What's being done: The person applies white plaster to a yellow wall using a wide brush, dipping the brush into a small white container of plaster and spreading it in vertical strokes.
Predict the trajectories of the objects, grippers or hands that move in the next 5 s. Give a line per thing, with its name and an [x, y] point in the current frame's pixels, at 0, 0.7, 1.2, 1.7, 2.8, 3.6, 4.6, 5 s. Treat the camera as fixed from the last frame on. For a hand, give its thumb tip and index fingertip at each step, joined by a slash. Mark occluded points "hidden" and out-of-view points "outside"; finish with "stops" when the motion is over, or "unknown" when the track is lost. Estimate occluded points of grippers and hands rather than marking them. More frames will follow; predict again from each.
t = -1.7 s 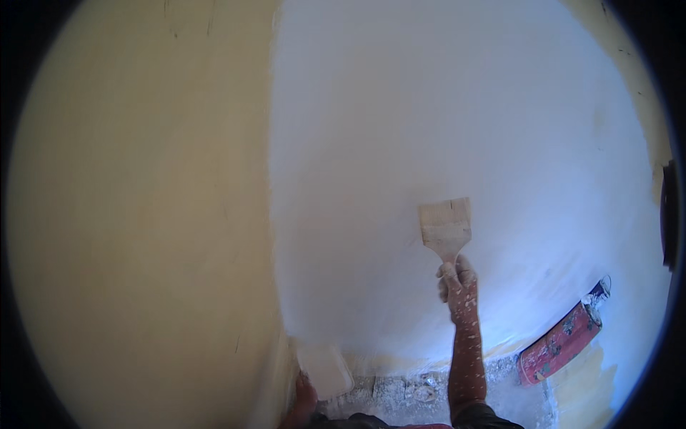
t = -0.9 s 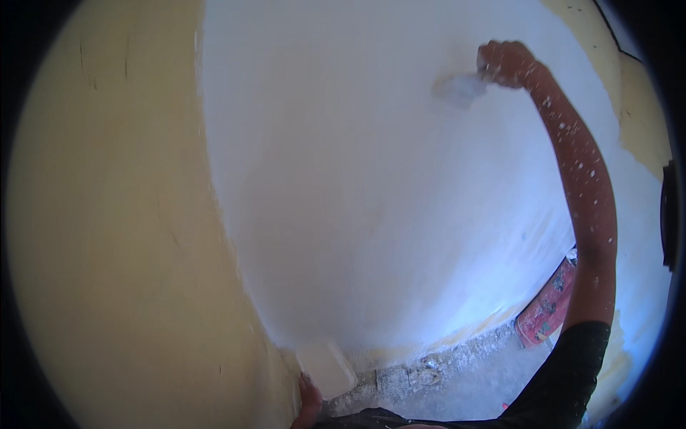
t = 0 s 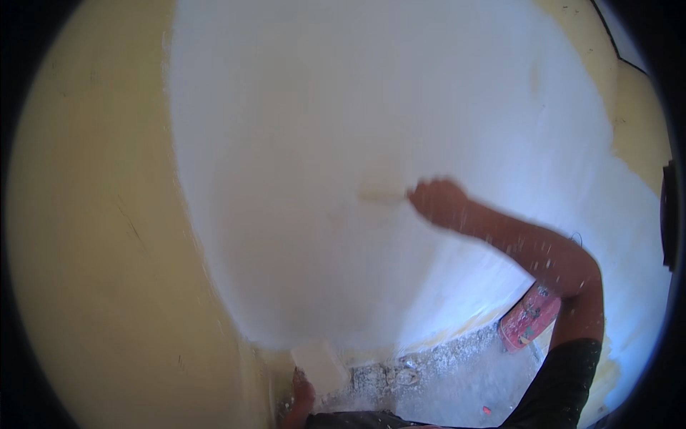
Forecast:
wide plaster brush: [388, 195] [470, 151] [463, 152] [458, 119] [446, 245] [497, 245] [527, 243] [441, 301]
white rectangular plaster container: [319, 368] [348, 369] [366, 365] [350, 366] [353, 366] [373, 367] [369, 373] [373, 374]
left hand: [301, 374]/[302, 368] [333, 375]/[326, 367] [353, 378]/[343, 369] [338, 387]/[329, 370] [344, 385]/[332, 373] [366, 381]/[356, 371] [362, 387]/[350, 378] [364, 388]/[355, 378]
right hand: [419, 203]/[419, 202] [481, 198]/[478, 192] [488, 150]/[482, 141] [464, 185]/[465, 177] [449, 277]/[441, 273] [498, 273]/[487, 264] [518, 272]/[505, 260] [442, 324]/[434, 323]

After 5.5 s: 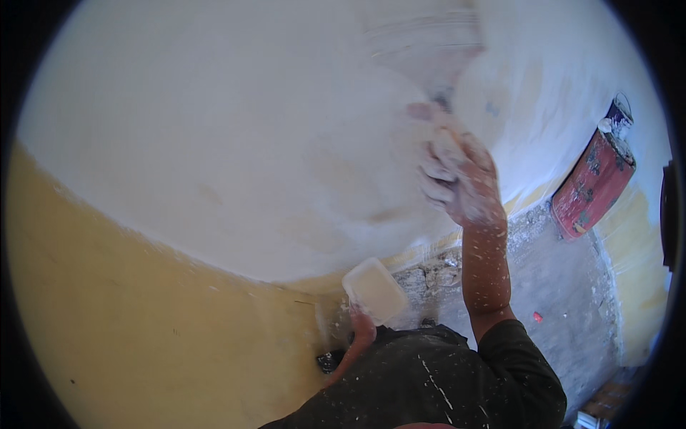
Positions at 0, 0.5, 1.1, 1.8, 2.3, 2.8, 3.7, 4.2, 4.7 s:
wide plaster brush: [431, 62] [420, 229] [438, 176] [426, 158] [451, 202] [436, 143] [460, 163] [439, 208] [424, 194]
white rectangular plaster container: [376, 292] [372, 289] [369, 288] [376, 287] [400, 296] [398, 298] [401, 300] [402, 299] [408, 297]
left hand: [362, 310]/[355, 300] [361, 311]/[349, 295] [356, 306]/[349, 294] [358, 300]/[358, 291] [391, 310]/[383, 302] [390, 316]/[380, 309] [389, 317]/[384, 310] [394, 323]/[385, 311] [397, 309]/[391, 300]
right hand: [445, 140]/[414, 117] [425, 239]/[422, 240] [443, 200]/[438, 198] [440, 183]/[435, 182] [459, 220]/[454, 222] [456, 176]/[443, 182] [467, 182]/[460, 188] [447, 227]/[442, 234] [432, 220]/[427, 228]

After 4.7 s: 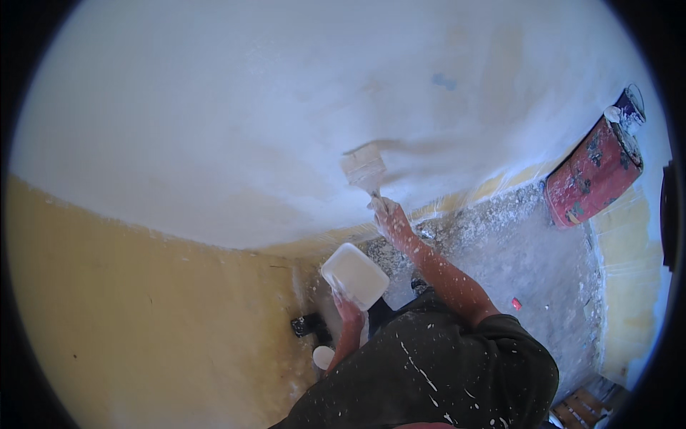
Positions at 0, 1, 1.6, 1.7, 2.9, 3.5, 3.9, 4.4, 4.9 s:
wide plaster brush: [367, 174] [386, 215] [327, 249] [366, 258] [397, 267] [411, 276] [414, 279] [408, 249] [397, 235]
white rectangular plaster container: [355, 277] [365, 271] [359, 275] [359, 264] [390, 258] [404, 268] [404, 268] [395, 252] [384, 252]
left hand: [341, 289]/[338, 278] [358, 296]/[346, 281] [350, 292]/[339, 279] [353, 290]/[338, 276] [366, 268]/[365, 259] [381, 266]/[383, 258] [383, 263]/[386, 255] [373, 263]/[374, 255] [374, 270]/[366, 261]
right hand: [373, 203]/[370, 210] [383, 235]/[387, 227] [361, 271]/[353, 256] [393, 271]/[389, 270] [424, 273]/[426, 268] [435, 277]/[441, 281] [435, 280]/[446, 280] [432, 266]/[433, 256] [411, 250]/[413, 247]

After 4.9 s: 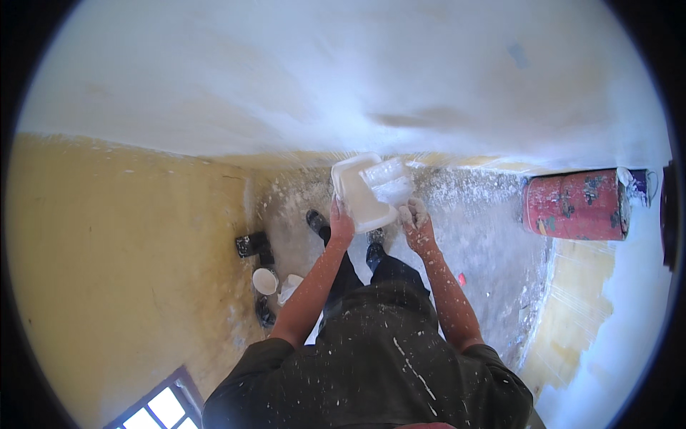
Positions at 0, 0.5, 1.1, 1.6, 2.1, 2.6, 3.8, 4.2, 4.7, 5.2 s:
wide plaster brush: [392, 187] [404, 114] [401, 115] [402, 123] [397, 150] [398, 130] [392, 153] [395, 125] [441, 45] [422, 95]
white rectangular plaster container: [363, 193] [348, 213] [353, 215] [351, 218] [351, 219] [351, 221] [336, 235] [338, 227] [356, 211] [336, 207]
left hand: [346, 209]/[340, 196] [332, 234]/[325, 217] [333, 229]/[331, 219] [333, 227]/[326, 216] [331, 230]/[329, 222] [333, 232]/[328, 221] [317, 251]/[314, 238] [321, 239]/[317, 228] [333, 214]/[336, 204] [313, 207]/[316, 197]
right hand: [403, 210]/[405, 207] [406, 136]/[400, 141] [406, 141]/[403, 143] [406, 143]/[401, 147] [392, 174]/[388, 179] [390, 155]/[395, 150] [386, 174]/[392, 165] [389, 137]/[387, 139] [439, 90]/[421, 90] [422, 120]/[422, 111]

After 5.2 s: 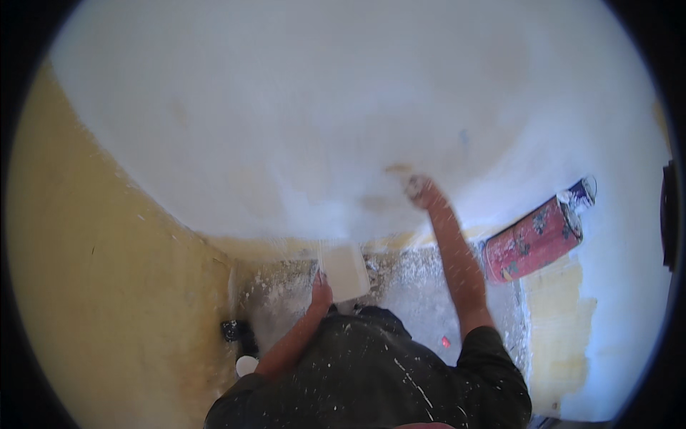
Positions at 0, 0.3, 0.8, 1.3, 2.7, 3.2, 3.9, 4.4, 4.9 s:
wide plaster brush: [403, 176] [472, 78] [408, 218] [510, 109] [523, 114] [458, 139] [532, 117] [477, 146] [447, 200]
white rectangular plaster container: [343, 272] [352, 262] [368, 262] [371, 259] [381, 258] [384, 268] [393, 261] [385, 265] [379, 264]
left hand: [324, 273]/[323, 266] [330, 260]/[334, 255] [346, 266]/[346, 258] [350, 266]/[347, 257] [363, 268]/[358, 257] [369, 279]/[361, 265] [375, 265]/[370, 255] [368, 269]/[364, 257] [361, 272]/[357, 259]
right hand: [405, 193]/[403, 188] [485, 84]/[468, 87] [409, 228]/[407, 231] [522, 109]/[510, 110] [510, 120]/[520, 107] [452, 185]/[454, 184] [527, 135]/[532, 122] [466, 179]/[476, 162] [434, 219]/[437, 208]

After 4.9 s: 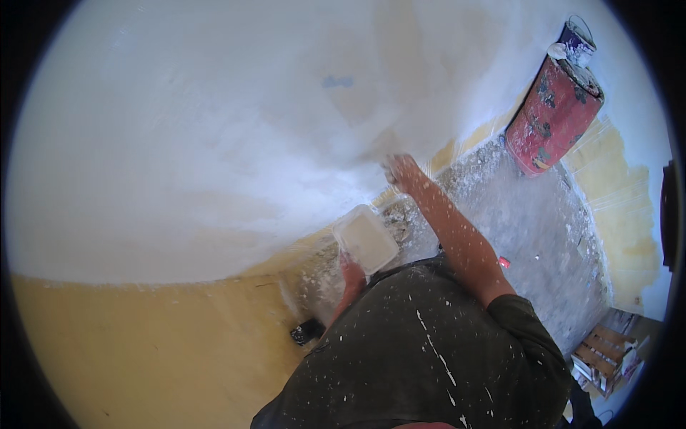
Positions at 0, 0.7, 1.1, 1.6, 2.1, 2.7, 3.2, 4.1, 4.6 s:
wide plaster brush: [387, 149] [347, 75] [414, 154] [430, 16] [438, 162] [430, 147] [423, 133] [395, 44] [407, 88]
white rectangular plaster container: [366, 240] [364, 240] hidden hidden hidden hidden hidden [380, 235] [377, 252]
right hand: [383, 178]/[379, 164] [372, 121]/[372, 93] [412, 153]/[413, 153] outside [435, 171]/[435, 172] [418, 16]/outside [430, 158]/[424, 141] [415, 92]/[416, 79] [423, 102]/[425, 102]

